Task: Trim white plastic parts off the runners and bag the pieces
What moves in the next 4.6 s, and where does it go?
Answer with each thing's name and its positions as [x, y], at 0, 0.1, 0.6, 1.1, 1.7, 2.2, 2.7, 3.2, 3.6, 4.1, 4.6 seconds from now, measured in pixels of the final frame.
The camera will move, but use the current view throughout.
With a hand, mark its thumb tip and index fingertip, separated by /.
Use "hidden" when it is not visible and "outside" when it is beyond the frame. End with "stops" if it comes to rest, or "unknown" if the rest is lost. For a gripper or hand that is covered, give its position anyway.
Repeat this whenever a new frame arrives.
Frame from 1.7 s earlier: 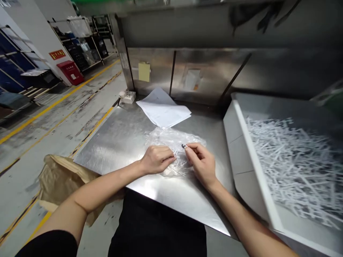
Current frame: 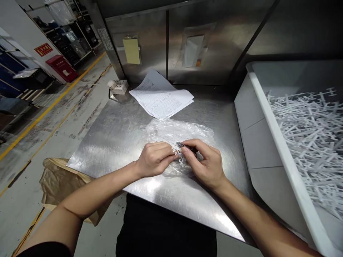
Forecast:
white plastic runner with parts: [179, 153] [179, 154] [179, 152] [177, 154] [180, 155] [178, 152] [167, 140] stops
left hand: [179, 155]/[174, 159] [179, 155]/[174, 159] [178, 153]/[175, 157] [176, 153]/[174, 158] [177, 154]/[175, 158] [175, 153]/[175, 155] [169, 143]/[167, 151] stops

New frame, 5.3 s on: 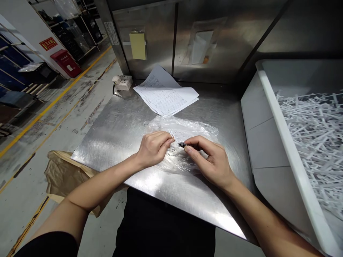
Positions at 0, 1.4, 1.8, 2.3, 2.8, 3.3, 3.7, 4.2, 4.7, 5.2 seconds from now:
white plastic runner with parts: [173, 136] [178, 144] [179, 145] [181, 147] [182, 147] [183, 151] [182, 151] [183, 152] stops
left hand: [172, 139]/[170, 146] [174, 142]/[172, 147] [178, 146]/[174, 151] [179, 149]/[175, 155] [179, 150]/[173, 156] [180, 151]/[174, 158] [179, 151]/[176, 156] [178, 150]/[176, 156] [178, 150]/[175, 156] [181, 151]/[177, 155]

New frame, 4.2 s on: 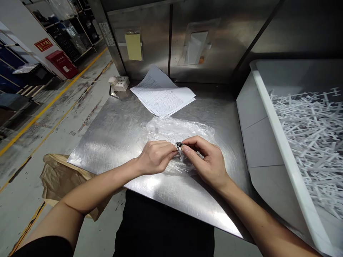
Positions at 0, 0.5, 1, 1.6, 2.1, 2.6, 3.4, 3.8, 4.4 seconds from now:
small metal clippers: [180, 145] [179, 145] [179, 144] [185, 138] [182, 142] [182, 143] [180, 145] [180, 147] [178, 146]
white plastic runner with parts: [180, 153] [181, 153] [182, 153] [172, 140] [168, 136] stops
left hand: [175, 151]/[173, 157] [176, 151]/[173, 157] [178, 152]/[175, 156] [170, 144]/[168, 151] [170, 141]/[168, 149] [171, 142]/[167, 150] [169, 140]/[166, 148] [169, 141]/[167, 148] [169, 141]/[169, 146]
right hand: [183, 145]/[182, 148] [182, 145]/[180, 147] [182, 144]/[181, 147] [189, 138]/[187, 142] [186, 144]/[184, 144] [186, 145]/[183, 145] [185, 146]/[182, 147] [183, 148]/[180, 149] [182, 148]/[179, 147]

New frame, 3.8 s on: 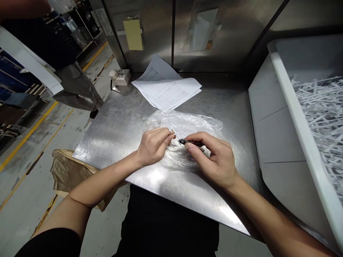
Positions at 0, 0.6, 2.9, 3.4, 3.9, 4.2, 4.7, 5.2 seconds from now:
small metal clippers: [183, 141] [182, 141] hidden [183, 145] [180, 134] [187, 139] [182, 130] [189, 128]
white plastic runner with parts: [172, 131] [172, 132] [65, 185] hidden hidden hidden hidden hidden
left hand: [172, 136]/[170, 143] [172, 136]/[173, 141] [65, 188]/[67, 184] [66, 164]/[56, 154] unknown

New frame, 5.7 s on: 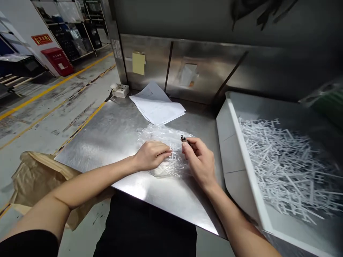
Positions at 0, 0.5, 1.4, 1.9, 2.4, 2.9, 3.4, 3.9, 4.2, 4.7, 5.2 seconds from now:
small metal clippers: [184, 139] [178, 144] [176, 146] [176, 147] [174, 149] [173, 148] [173, 150] [173, 150] [173, 151] [173, 149] [176, 145]
left hand: [172, 153]/[171, 155] [170, 151]/[167, 155] [169, 151]/[165, 158] [169, 153]/[166, 159] [169, 154]/[166, 160] [168, 154]/[167, 160] [166, 154]/[165, 160] [165, 153]/[164, 159] [165, 152]/[164, 159] [168, 155]/[165, 161] [168, 153]/[165, 159]
right hand: [184, 143]/[182, 142] [179, 147]/[178, 149] [177, 149]/[176, 149] [177, 149]/[175, 150] [175, 148]/[175, 156] [174, 150]/[173, 153] [174, 152]/[173, 155] [173, 153]/[173, 153] [174, 155]/[173, 154] [175, 150]/[175, 157] [177, 146]/[177, 153]

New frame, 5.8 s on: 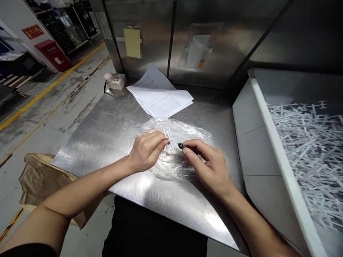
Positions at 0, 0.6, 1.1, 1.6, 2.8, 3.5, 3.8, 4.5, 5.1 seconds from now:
small metal clippers: [181, 146] [180, 147] [180, 147] [180, 147] [181, 148] [177, 152] [184, 155] [177, 151] [178, 151]
white plastic runner with parts: [168, 138] [169, 138] [168, 138] [168, 139] [170, 141] [169, 143] [175, 156] [170, 146] [170, 143]
left hand: [167, 141]/[163, 149] [168, 142]/[164, 150] [168, 143]/[163, 151] [168, 144]/[163, 152] [166, 145]/[163, 152] [166, 145]/[165, 151] [170, 154]/[166, 161] [169, 146]/[168, 154] [168, 145]/[163, 153]
right hand: [184, 148]/[182, 150] [182, 150]/[181, 152] [182, 150]/[181, 152] [182, 150]/[180, 151] [184, 151]/[181, 153] [179, 154]/[179, 158] [186, 155]/[184, 158] [180, 153]/[180, 157] [178, 151]/[178, 155]

